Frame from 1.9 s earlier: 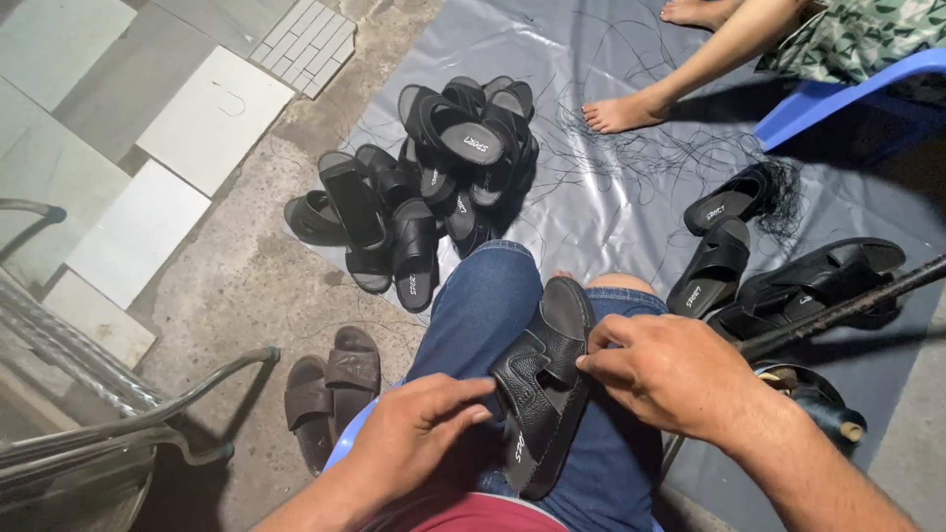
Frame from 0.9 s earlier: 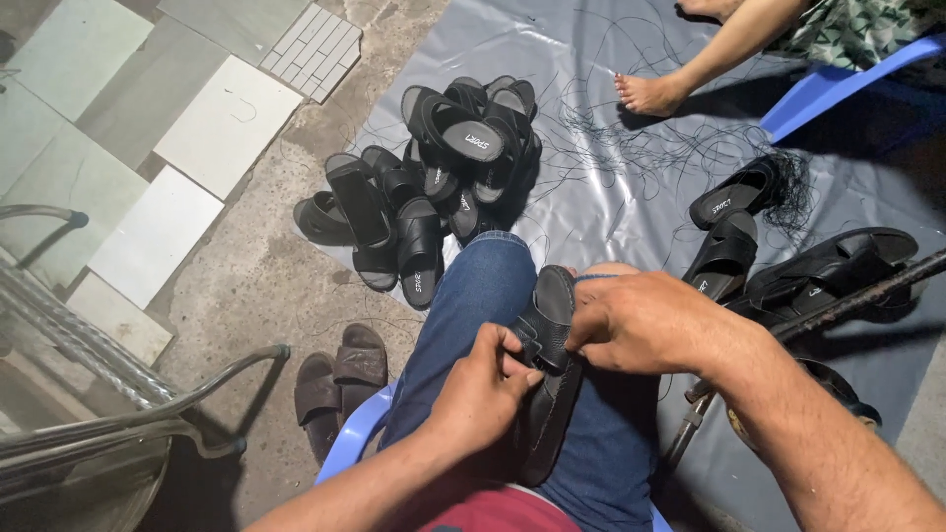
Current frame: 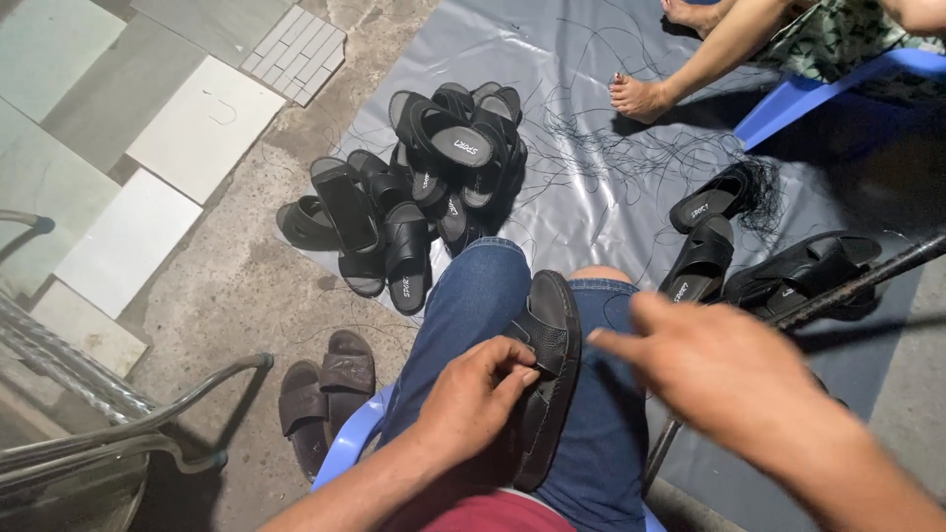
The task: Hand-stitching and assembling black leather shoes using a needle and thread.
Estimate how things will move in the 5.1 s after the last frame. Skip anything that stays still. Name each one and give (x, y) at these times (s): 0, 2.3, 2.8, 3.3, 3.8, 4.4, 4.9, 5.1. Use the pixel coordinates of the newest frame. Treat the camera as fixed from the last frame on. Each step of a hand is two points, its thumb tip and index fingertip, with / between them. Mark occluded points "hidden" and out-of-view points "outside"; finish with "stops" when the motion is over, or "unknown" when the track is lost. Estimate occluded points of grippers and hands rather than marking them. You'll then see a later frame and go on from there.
black leather sandal: (547, 377) (553, 371) (547, 358) (537, 379) (536, 375) (549, 365) stops
wooden-handled stitching awl: hidden hidden (626, 368) (625, 380) (606, 368) (583, 354) stops
black sewing thread: (609, 313) hidden (582, 352) (554, 371) hidden hidden hidden hidden
left hand: (532, 373)/(530, 362) (533, 385)/(525, 363) (493, 431)/(514, 445) (511, 408)/(519, 392) (391, 344)/(371, 328) (564, 383)/(561, 321) (560, 382)/(567, 309) (562, 385)/(571, 311)
right hand: (646, 366)/(594, 335) (692, 360)/(702, 319) (596, 360)/(591, 353) (583, 372)/(579, 367) (662, 392)/(633, 353) (615, 370)/(578, 352) (620, 373)/(581, 350) (615, 388)/(586, 353)

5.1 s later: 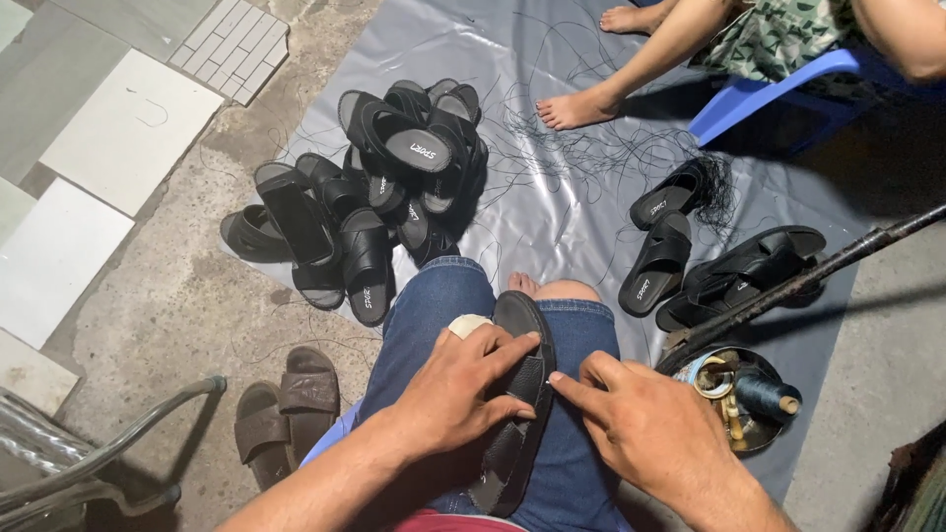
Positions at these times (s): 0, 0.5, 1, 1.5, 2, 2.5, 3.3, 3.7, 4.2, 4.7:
black leather sandal: (520, 396) (515, 395) (516, 396) (523, 387) (507, 374) (495, 435) (542, 429) (549, 418) (544, 424) (538, 392)
wooden-handled stitching awl: (554, 384) hidden hidden hidden hidden hidden hidden hidden hidden (596, 458)
left hand: (531, 416)/(536, 338) (537, 418)/(539, 339) (537, 420)/(540, 341) (539, 429)/(543, 351) (513, 463)/(476, 302) (510, 486)/(458, 384) (540, 468)/(515, 392) (542, 453)/(523, 380) (530, 452)/(519, 384) (531, 440)/(509, 341)
right hand: (584, 416)/(554, 379) (579, 401)/(552, 380) (571, 392)/(550, 380) (560, 413)/(555, 401) (568, 435)/(557, 417) (548, 483)/(548, 476) (586, 475)/(584, 463) (586, 469)/(582, 441) (571, 459)/(562, 449) (566, 452)/(572, 441)

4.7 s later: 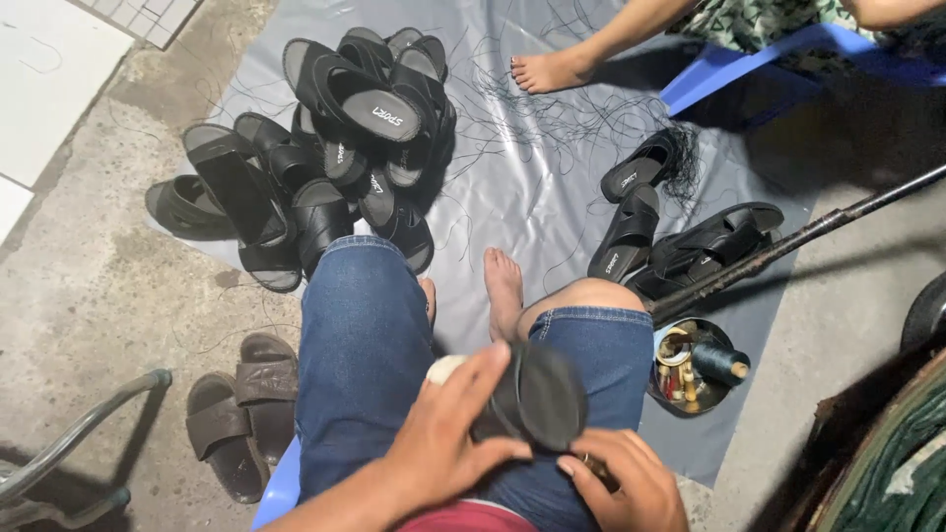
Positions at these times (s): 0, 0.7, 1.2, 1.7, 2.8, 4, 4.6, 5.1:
black leather sandal: (532, 399) (504, 394) (508, 382) (499, 395) (504, 379) (516, 396) (522, 387) (514, 392)
wooden-handled stitching awl: (594, 465) (543, 415) hidden hidden hidden hidden (620, 414) (609, 411)
black sewing thread: hidden hidden hidden hidden hidden (586, 433) (556, 428) (549, 416)
left hand: (528, 453)/(503, 350) (512, 473)/(495, 372) (515, 450)/(509, 356) (474, 449)/(465, 389) (492, 423)/(471, 401) (516, 448)/(503, 394) (528, 451)/(528, 438) (507, 467)/(509, 452)
right hand: (563, 460)/(568, 449) (554, 437)/(543, 407) (546, 400)/(563, 397) (541, 407)/(549, 388) (548, 397)/(557, 384) (647, 437)/(606, 374) (578, 409)/(569, 419) unknown

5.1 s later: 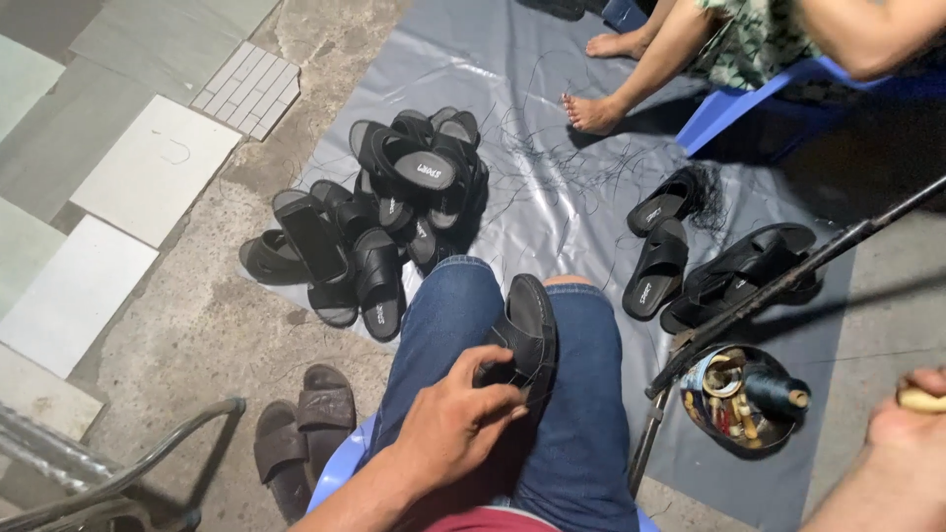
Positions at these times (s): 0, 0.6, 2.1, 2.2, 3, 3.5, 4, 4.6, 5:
black leather sandal: (525, 352) (520, 375) (518, 373) (518, 373) (537, 360) (541, 357) (538, 357) (540, 360) (524, 367)
wooden-handled stitching awl: (613, 373) (604, 375) (615, 386) (610, 384) (566, 367) (573, 361) (570, 357) hidden hidden
left hand: (519, 411)/(521, 401) (477, 421)/(474, 424) (371, 351)/(350, 337) (447, 357)/(446, 323) (545, 393)/(550, 338) (558, 389)/(558, 337) (567, 386)/(561, 334) (558, 391)/(553, 331) (476, 410)/(481, 392)

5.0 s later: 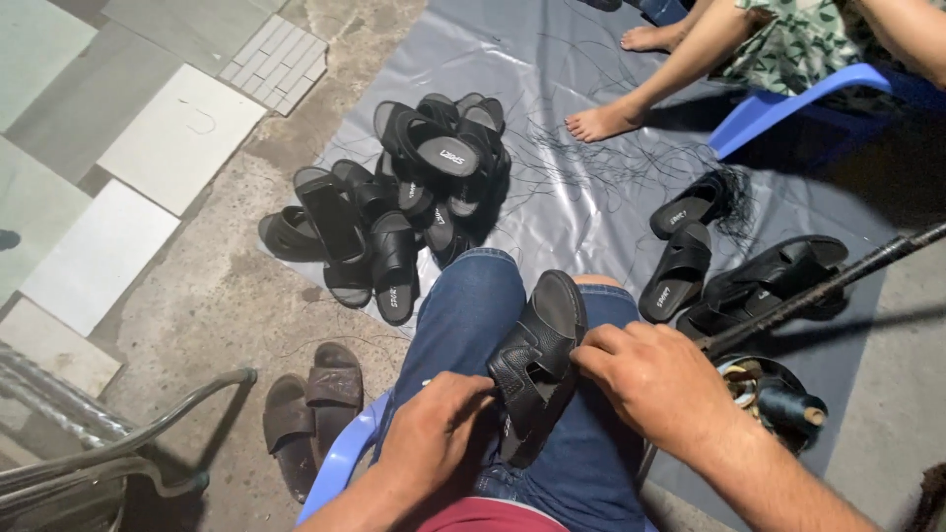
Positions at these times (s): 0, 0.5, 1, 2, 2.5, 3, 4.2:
black leather sandal: (538, 364) (542, 349) (542, 354) (532, 360) (526, 354) (536, 351) (553, 352)
left hand: (487, 403)/(492, 385) (530, 409)/(534, 407) (531, 386)/(509, 371) (529, 386)/(502, 385) (532, 381)/(502, 381) (524, 391)/(509, 390) (557, 407)/(561, 394)
right hand: (589, 370)/(579, 357) (590, 367)/(590, 362) (580, 360)/(587, 354) (568, 352)/(571, 349) (558, 358)/(558, 345) (580, 377)/(580, 366) (591, 389)/(589, 390)

